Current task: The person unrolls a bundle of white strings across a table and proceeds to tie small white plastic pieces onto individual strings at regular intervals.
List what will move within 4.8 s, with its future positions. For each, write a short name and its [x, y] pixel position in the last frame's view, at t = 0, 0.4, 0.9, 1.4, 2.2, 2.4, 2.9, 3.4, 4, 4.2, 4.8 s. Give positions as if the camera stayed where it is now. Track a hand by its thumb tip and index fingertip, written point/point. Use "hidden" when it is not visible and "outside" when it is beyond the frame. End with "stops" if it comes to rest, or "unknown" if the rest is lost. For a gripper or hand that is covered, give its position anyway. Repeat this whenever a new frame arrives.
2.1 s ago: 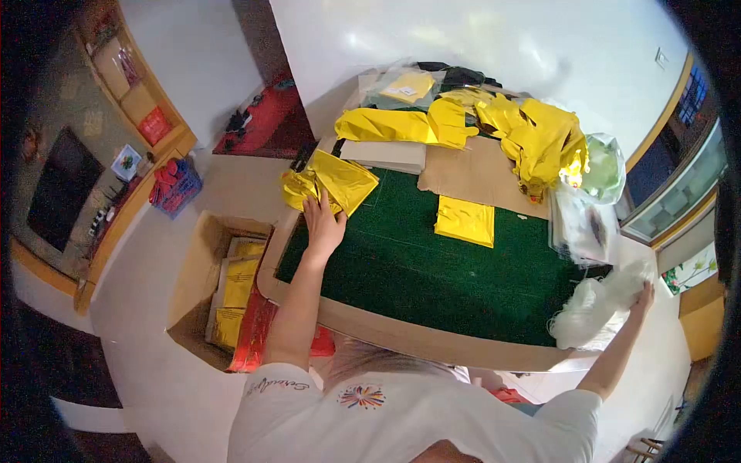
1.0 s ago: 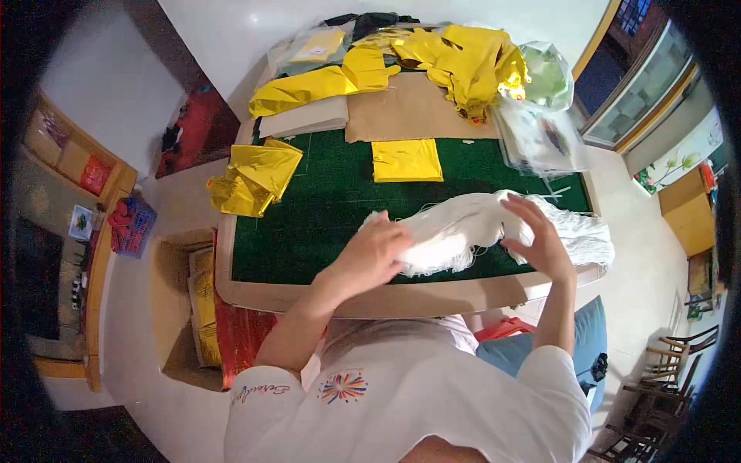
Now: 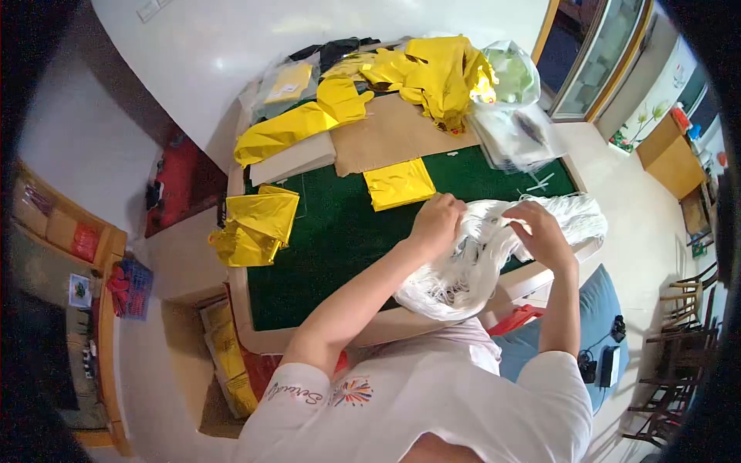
bundle of white strings: [486, 241] [496, 245] [477, 249] [470, 248] [473, 245] [482, 244] [472, 209] [475, 200] [488, 234] [486, 235] [478, 239]
left hand: [458, 218]/[462, 213] [477, 220]/[478, 214] [412, 240]/[407, 231] [386, 277]/[393, 261] [382, 245]/[385, 234] [385, 289]/[409, 261] [387, 190]/[399, 186] [438, 211]/[427, 178] [385, 280]/[383, 252] [381, 286]/[386, 261] [374, 270]/[386, 260]
right hand: [515, 225]/[509, 215] [529, 267]/[521, 268] [470, 245]/[460, 224] [466, 249]/[466, 242] [468, 257]/[462, 250] [458, 318]/[438, 299] [452, 194]/[441, 152] [444, 173]/[424, 144] [561, 207]/[548, 182] [583, 233]/[576, 213] [569, 185]/[568, 172]

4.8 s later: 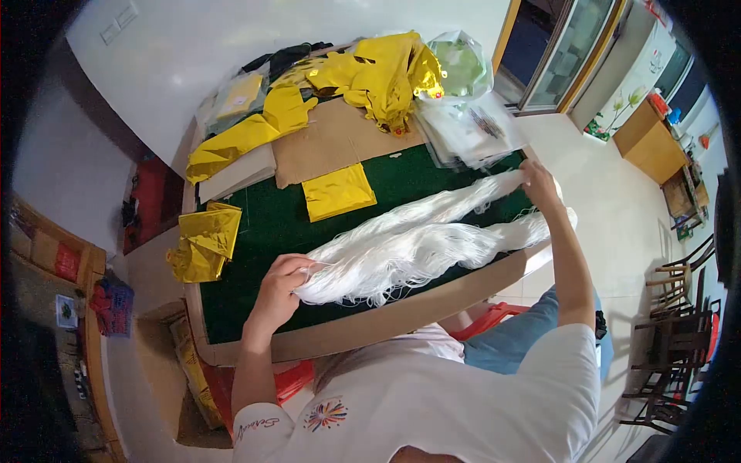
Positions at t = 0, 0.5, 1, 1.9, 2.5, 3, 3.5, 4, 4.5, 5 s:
bundle of white strings: [417, 245] [416, 242] [416, 238] [407, 239] [423, 237] [344, 232] [210, 314] [184, 324] [198, 322] [254, 314]
left hand: [303, 283]/[314, 274] [304, 281]/[311, 245] [420, 233]/[413, 211] [383, 220]/[384, 213] [395, 322]/[395, 304] [353, 298]/[356, 285] [279, 284]/[271, 267] [188, 324]/[179, 313] [226, 407]/[226, 409] [229, 416]/[229, 417]
right hand: [528, 179]/[526, 165] [551, 164]/[549, 147] [416, 214]/[404, 182] [442, 197]/[420, 207] [481, 157]/[454, 155] [168, 14]/outside [97, 337]/[104, 330] [98, 319]/[102, 311] [109, 324]/[110, 312] [151, 318]/[152, 300]

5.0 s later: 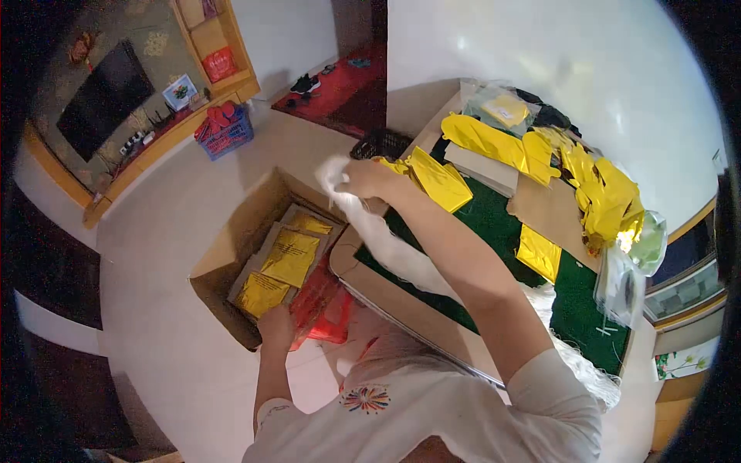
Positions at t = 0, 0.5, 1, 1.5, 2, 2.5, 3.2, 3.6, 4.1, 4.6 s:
bundle of white strings: [431, 278] [500, 295] [520, 313] [531, 314] [526, 318] [495, 299] [514, 314] stops
partly folded gold foil balloon: [435, 179] [435, 179] [435, 179] [435, 179] [435, 179] [435, 179] [422, 176] [452, 171] stops
single white string: hidden hidden hidden hidden hidden hidden hidden hidden [527, 315] [554, 278]
left hand: [287, 316]/[283, 317] [426, 274]/[447, 244] [465, 272]/[476, 257] [461, 271]/[471, 260] [426, 243]/[441, 229] [341, 185]/[349, 175] [439, 195]/[431, 192] [471, 210]/[466, 189] [519, 312]/[517, 309] [556, 275]/[556, 284]
right hand: [337, 190]/[346, 177] [494, 216]/[489, 197] [591, 388]/[604, 363] [656, 403]/[665, 397] [582, 344]/[594, 319] [536, 351]/[540, 328] [533, 350]/[540, 327] [535, 347]/[542, 324] [540, 317]/[540, 315] [557, 279]/[556, 279]

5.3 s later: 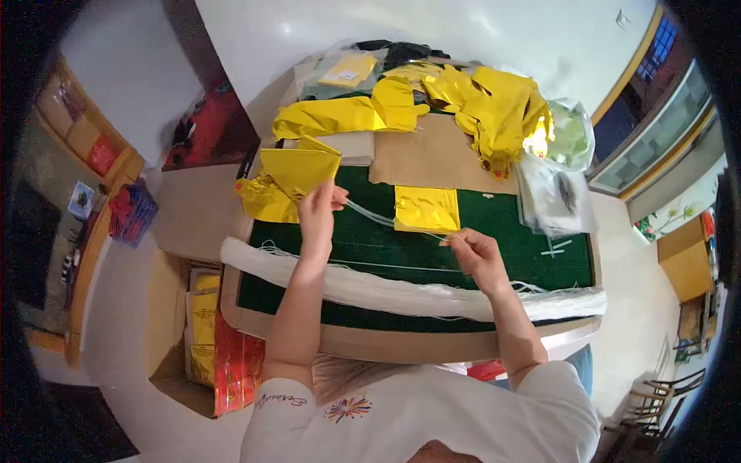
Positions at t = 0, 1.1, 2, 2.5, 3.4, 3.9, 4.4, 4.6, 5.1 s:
single white string: [391, 223] [424, 251] [408, 245] [432, 245] [415, 255] [437, 247] [435, 252] [418, 237] [425, 247]
left hand: [330, 180]/[340, 190] [420, 238]/[433, 243] [402, 219]/[420, 224] [422, 244]/[431, 265] [408, 227]/[422, 249] [429, 251]/[432, 276] [431, 255]/[431, 272] [415, 229]/[424, 242] [420, 239]/[415, 257]
right hand: [449, 243]/[442, 252] [436, 268]/[430, 263] [418, 276]/[415, 274] [442, 249]/[439, 244] [421, 281]/[417, 275] [441, 255]/[437, 248] [445, 249]/[442, 246] [428, 259]/[425, 256] [433, 251]/[434, 242]

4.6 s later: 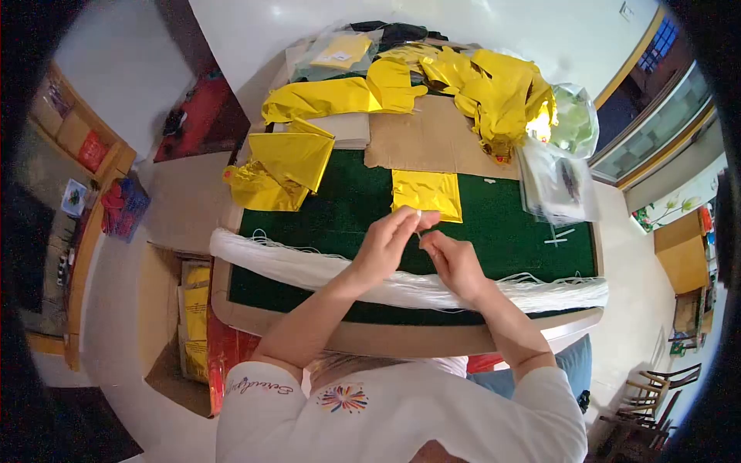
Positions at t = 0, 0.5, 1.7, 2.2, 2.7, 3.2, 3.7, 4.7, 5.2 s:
single white string: [419, 225] [426, 236] [414, 255] [420, 257] [419, 250] [431, 231] [433, 226] [445, 255] [436, 240]
left hand: [416, 217]/[426, 231] [421, 227]/[416, 247] [415, 230]/[423, 251] [409, 216]/[411, 233] [419, 227]/[432, 251] [420, 233]/[419, 226] [421, 229]/[423, 232] [430, 250]/[431, 245] [427, 244]/[430, 240]
right hand: [429, 248]/[427, 245] [435, 240]/[435, 230] [430, 256]/[427, 245] [435, 258]/[434, 249] [440, 244]/[439, 239] [452, 235]/[453, 231] [445, 240]/[445, 236] stops

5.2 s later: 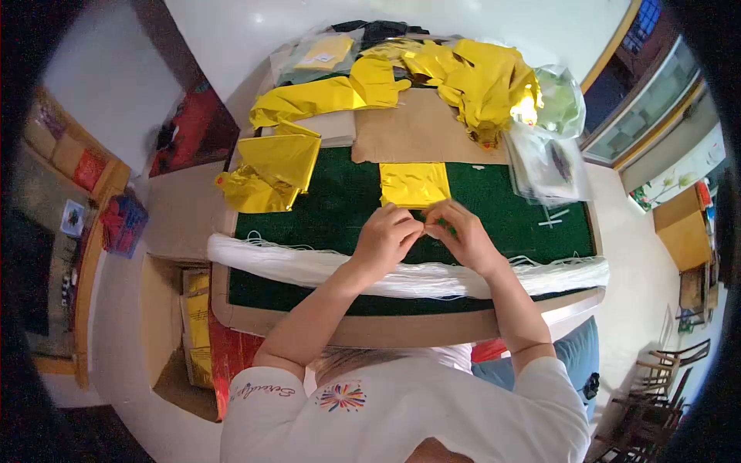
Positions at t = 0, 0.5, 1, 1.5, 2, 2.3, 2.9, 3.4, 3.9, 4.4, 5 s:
single white string: [424, 227] [522, 213] [568, 225] [536, 221] stops
single white string: hidden hidden hidden hidden hidden hidden [431, 258] [428, 228] [370, 211] [422, 218] [410, 222]
left hand: [417, 232]/[419, 227] [413, 220]/[419, 211] [412, 222]/[418, 214] [409, 221]/[414, 214] [411, 226]/[414, 221] [416, 240]/[415, 236] [422, 247]/[419, 246] [421, 231]/[429, 234] [310, 164]/[321, 170] [414, 220]/[427, 223] [408, 211]/[424, 218]
right hand: [431, 228]/[432, 222] [529, 219]/[531, 206] [572, 228]/[576, 223] [547, 207]/[545, 203] [548, 198]/[545, 195] [449, 255]/[447, 251] [441, 259]/[443, 255] [427, 239]/[425, 226] [436, 205]/[429, 224] [442, 219]/[439, 218] [410, 243]/[407, 237]

